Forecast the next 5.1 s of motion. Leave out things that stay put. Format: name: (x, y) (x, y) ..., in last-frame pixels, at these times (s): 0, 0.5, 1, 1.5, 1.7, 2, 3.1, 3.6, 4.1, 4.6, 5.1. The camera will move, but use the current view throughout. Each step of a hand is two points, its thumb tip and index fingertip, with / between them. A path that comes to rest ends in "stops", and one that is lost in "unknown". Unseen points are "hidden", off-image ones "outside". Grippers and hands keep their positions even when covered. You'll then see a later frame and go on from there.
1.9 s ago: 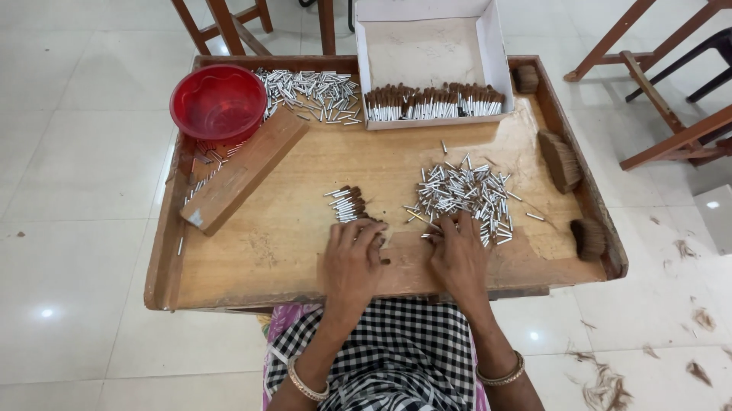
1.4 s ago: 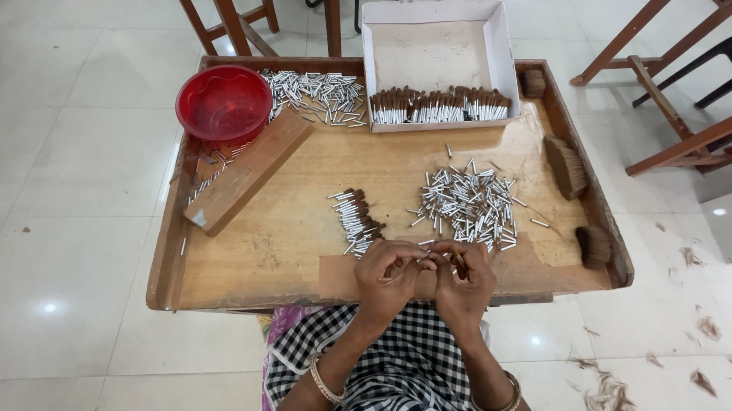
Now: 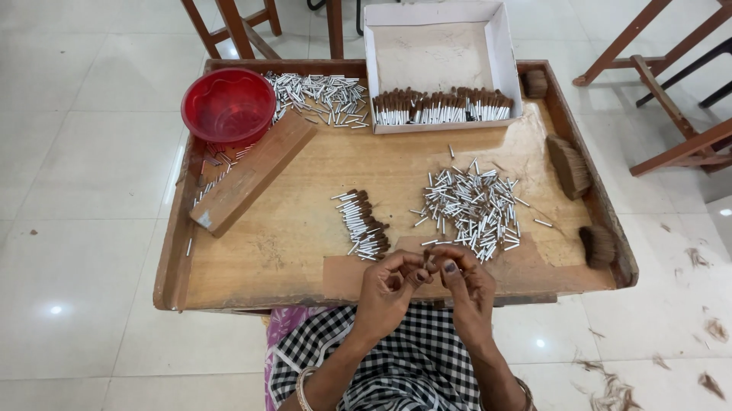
thin yellow stick tool: hidden (448, 240) (448, 244) (439, 254) (442, 248) (437, 241) (439, 250) (443, 247) (425, 253) (426, 257) (434, 265)
silver ferrule with brown bristles: (428, 261) (386, 265) hidden hidden hidden hidden hidden hidden hidden hidden hidden
silver ferrule with brown bristles: hidden hidden (434, 251) (415, 246) (420, 238) (410, 231) (381, 229) hidden hidden hidden hidden
silver ferrule with brown bristles: hidden hidden hidden hidden hidden hidden hidden (418, 251) (397, 245) (400, 249) (426, 261)
left hand: (427, 272)/(431, 266) (371, 240)/(378, 226) (421, 247)/(424, 243) (423, 245)/(421, 243) (420, 240)/(422, 235) (411, 231)/(416, 228) (380, 238)/(388, 230) (411, 252)/(411, 245) (407, 248)/(404, 246) (412, 251)/(408, 248) (422, 271)/(423, 261)
right hand: (444, 263)/(436, 252) (457, 251)/(451, 235) (445, 255)/(443, 236) (456, 263)/(449, 251) (453, 258)/(449, 245) (454, 252)/(451, 240) (436, 254)/(433, 247) (430, 255)/(426, 241) (450, 266)/(443, 254) (450, 267)/(441, 258) (434, 263)/(430, 251)

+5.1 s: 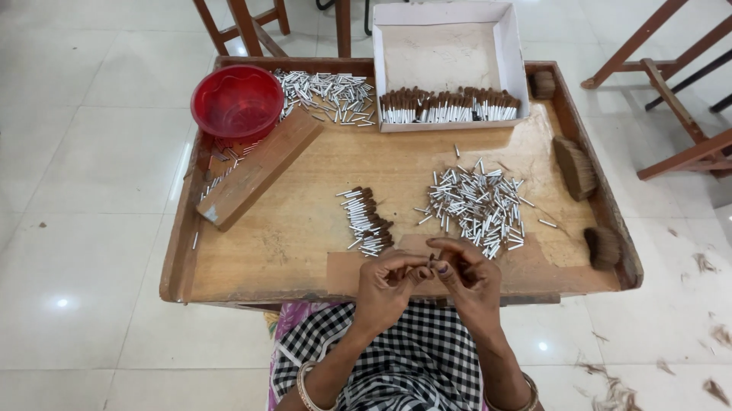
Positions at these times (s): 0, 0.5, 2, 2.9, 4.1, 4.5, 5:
thin yellow stick tool: (439, 265) (448, 273) (439, 262) (422, 223) (439, 260) (441, 253) (437, 250)
silver ferrule with brown bristles: (431, 260) (424, 263) (430, 247) (389, 265) hidden hidden hidden
silver ferrule with brown bristles: hidden hidden hidden hidden (413, 250) (405, 240) (437, 259)
left hand: (426, 270)/(428, 260) (425, 268)/(428, 267) (419, 253)/(422, 246) (375, 234)/(378, 222) (423, 253)/(422, 249) (415, 250)/(417, 246) (431, 276)/(437, 261)
right hand: (439, 262)/(435, 250) (433, 272)/(433, 264) (445, 259)/(446, 247) (429, 231)/(429, 224) (450, 266)/(443, 260) (450, 263)/(444, 253) (447, 260)/(444, 253)

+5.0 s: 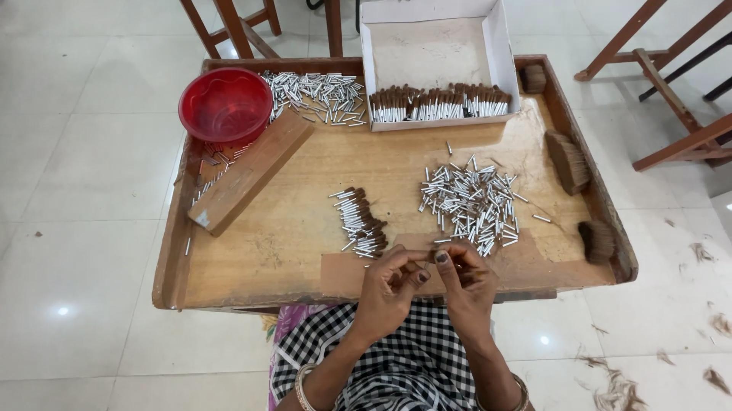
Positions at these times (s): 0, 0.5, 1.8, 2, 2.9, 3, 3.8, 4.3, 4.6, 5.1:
thin yellow stick tool: (432, 248) (429, 246) (432, 253) (432, 258) hidden hidden (451, 247) (436, 257) (437, 252) (438, 244)
silver ferrule with brown bristles: (431, 257) (386, 263) hidden hidden hidden hidden hidden hidden hidden hidden
silver ferrule with brown bristles: hidden hidden (400, 242) (406, 251) (419, 259) (418, 262) hidden hidden hidden hidden
silver ferrule with brown bristles: hidden hidden hidden hidden hidden hidden (422, 247) (415, 250) (436, 258) (418, 254)
left hand: (426, 274)/(432, 259) (376, 243)/(386, 234) (408, 242)/(407, 242) (414, 251)/(413, 249) (419, 261)/(424, 266) (417, 262)/(422, 266) (420, 244)/(421, 240) (422, 250)/(423, 247) (429, 265)/(435, 257) (426, 265)/(430, 265)
right hand: (442, 258)/(438, 251) (434, 248)/(433, 242) (453, 259)/(445, 250) (454, 266)/(445, 257) (432, 265)/(430, 256) (423, 270)/(426, 268) (448, 257)/(447, 238) (453, 264)/(447, 255) (444, 261)/(443, 252) (439, 268)/(436, 254)

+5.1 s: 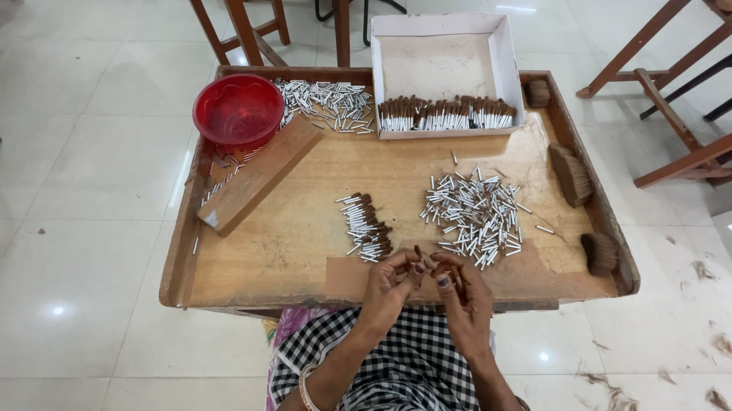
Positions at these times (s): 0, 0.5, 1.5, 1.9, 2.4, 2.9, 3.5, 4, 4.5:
thin yellow stick tool: (439, 248) (440, 241) (437, 252) (449, 247) (451, 244) (453, 242) (397, 270) (441, 248) (430, 265)
silver ferrule with brown bristles: (420, 257) (383, 267) hidden hidden hidden hidden hidden hidden hidden
silver ferrule with brown bristles: hidden hidden (410, 240) (415, 235) (433, 239) (419, 238) hidden hidden hidden
left hand: (427, 269)/(431, 269) (365, 241)/(372, 228) (419, 242)/(418, 241) (417, 241)/(419, 235) (428, 254)/(435, 245) (421, 250)/(428, 243) (359, 237)/(366, 220) (410, 252)/(409, 249) (407, 257)/(407, 254)
right hand: (440, 271)/(437, 258) (455, 255)/(453, 240) (458, 264)/(450, 253) (455, 254)/(451, 248) (450, 244)/(443, 235) (446, 253)/(447, 239) (416, 277)/(409, 266) (440, 264)/(442, 252) (453, 275)/(443, 263)

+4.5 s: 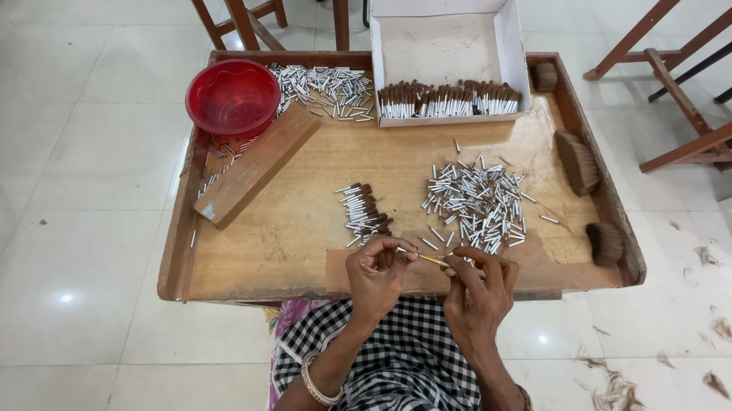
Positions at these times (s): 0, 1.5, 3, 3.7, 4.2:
thin yellow stick tool: (433, 260) (468, 272) hidden hidden (450, 245)
silver ferrule with brown bristles: (406, 251) (420, 254) (419, 249) (418, 248) (388, 260)
left hand: (410, 251)/(411, 249) (414, 258)/(418, 252) (414, 262)/(419, 251) (414, 262)/(419, 254) (379, 236)/(385, 226)
right hand: (457, 270)/(447, 258) (445, 265)/(441, 259) (429, 256)/(420, 237) (444, 252)/(432, 233) (443, 246)/(440, 233)

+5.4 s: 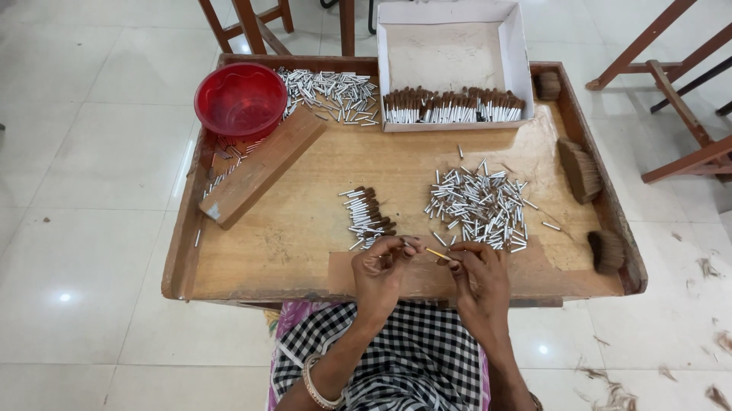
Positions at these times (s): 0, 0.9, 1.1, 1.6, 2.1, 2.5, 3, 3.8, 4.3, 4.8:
thin yellow stick tool: (440, 255) (426, 287) (441, 236) (451, 252) (438, 258) (504, 274) (439, 282) (460, 252) (440, 255) (447, 240)
silver ferrule with brown bristles: (408, 243) (404, 247) (389, 263) hidden hidden hidden hidden hidden hidden hidden
silver ferrule with brown bristles: hidden hidden hidden (416, 243) (413, 247) (443, 263) (409, 251) hidden hidden hidden
silver ferrule with brown bristles: hidden hidden hidden hidden hidden hidden hidden (420, 248) (414, 247) (439, 256)
left hand: (417, 251)/(417, 246) (409, 257)/(415, 251) (372, 234)/(381, 221) (422, 247)/(421, 244) (419, 251)/(419, 245) (438, 276)/(443, 264) (407, 258)/(415, 250) (424, 248)/(422, 245) (421, 251)/(421, 246) (436, 271)/(440, 265)
right hand: (449, 262)/(444, 256) (432, 272)/(429, 268) (449, 246)/(449, 232) (462, 258)/(461, 249) (448, 265)/(443, 260) (451, 264)/(446, 260) (440, 275)/(436, 270) (457, 265)/(458, 251) (450, 264)/(445, 259) (454, 262)/(446, 251)

